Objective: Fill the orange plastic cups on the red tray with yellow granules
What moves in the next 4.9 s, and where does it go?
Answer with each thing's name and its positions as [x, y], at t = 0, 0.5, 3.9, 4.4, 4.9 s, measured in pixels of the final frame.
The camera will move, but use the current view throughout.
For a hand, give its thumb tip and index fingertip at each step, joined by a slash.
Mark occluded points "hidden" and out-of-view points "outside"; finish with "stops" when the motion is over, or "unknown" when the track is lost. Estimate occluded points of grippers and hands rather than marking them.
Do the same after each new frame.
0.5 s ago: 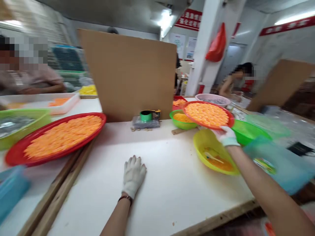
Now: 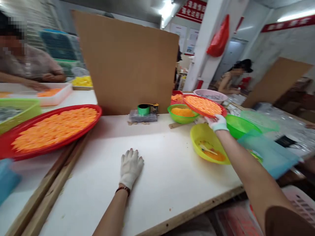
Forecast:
round red tray of orange cups: [204, 106] [201, 103] [182, 88] stops
yellow plastic bowl: [211, 144] [211, 144] [211, 144] [211, 144] [203, 144]
small pale plastic spoon: [209, 150] [209, 150] [209, 150] [209, 150] [198, 151]
left hand: [142, 157]/[139, 151] [141, 154]/[138, 150] [144, 153]/[141, 150] [147, 152]/[143, 152] [148, 153]/[144, 151]
right hand: [215, 115]/[217, 112] [210, 108]/[213, 107] unknown

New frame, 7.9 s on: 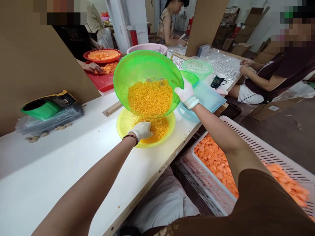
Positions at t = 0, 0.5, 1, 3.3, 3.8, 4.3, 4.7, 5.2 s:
yellow plastic bowl: [146, 126] [146, 126] [146, 126] [145, 128] [138, 118] [42, 97] [29, 105] [20, 97]
green plastic bowl: hidden [154, 81] [152, 85] [59, 150] stops
small pale plastic spoon: hidden hidden [144, 129] hidden [97, 128] outside outside outside
left hand: [154, 133]/[151, 129] [152, 129]/[148, 130] [146, 131]/[147, 134] [121, 131]/[125, 132] [106, 133]/[108, 129] [15, 130]/[7, 125] [0, 139]/outside [1, 137]/outside

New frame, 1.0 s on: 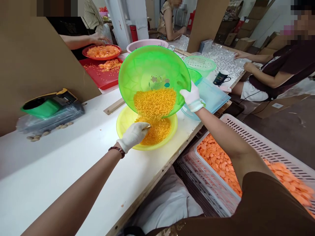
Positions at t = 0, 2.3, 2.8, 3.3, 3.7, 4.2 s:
yellow plastic bowl: [147, 127] [147, 127] [140, 117] [41, 96] [28, 104] [18, 95]
green plastic bowl: [155, 82] [60, 150] stops
small pale plastic spoon: [146, 128] hidden [102, 126] outside outside outside
left hand: [149, 130]/[150, 133] [123, 130]/[127, 131] [108, 132]/[110, 129] [14, 129]/[5, 125] outside [0, 137]/outside
right hand: [179, 91]/[175, 81] [149, 104]/[151, 98] [158, 111]/[158, 105] [82, 93]/[93, 92] [78, 94]/[87, 98] [80, 90]/[86, 95]

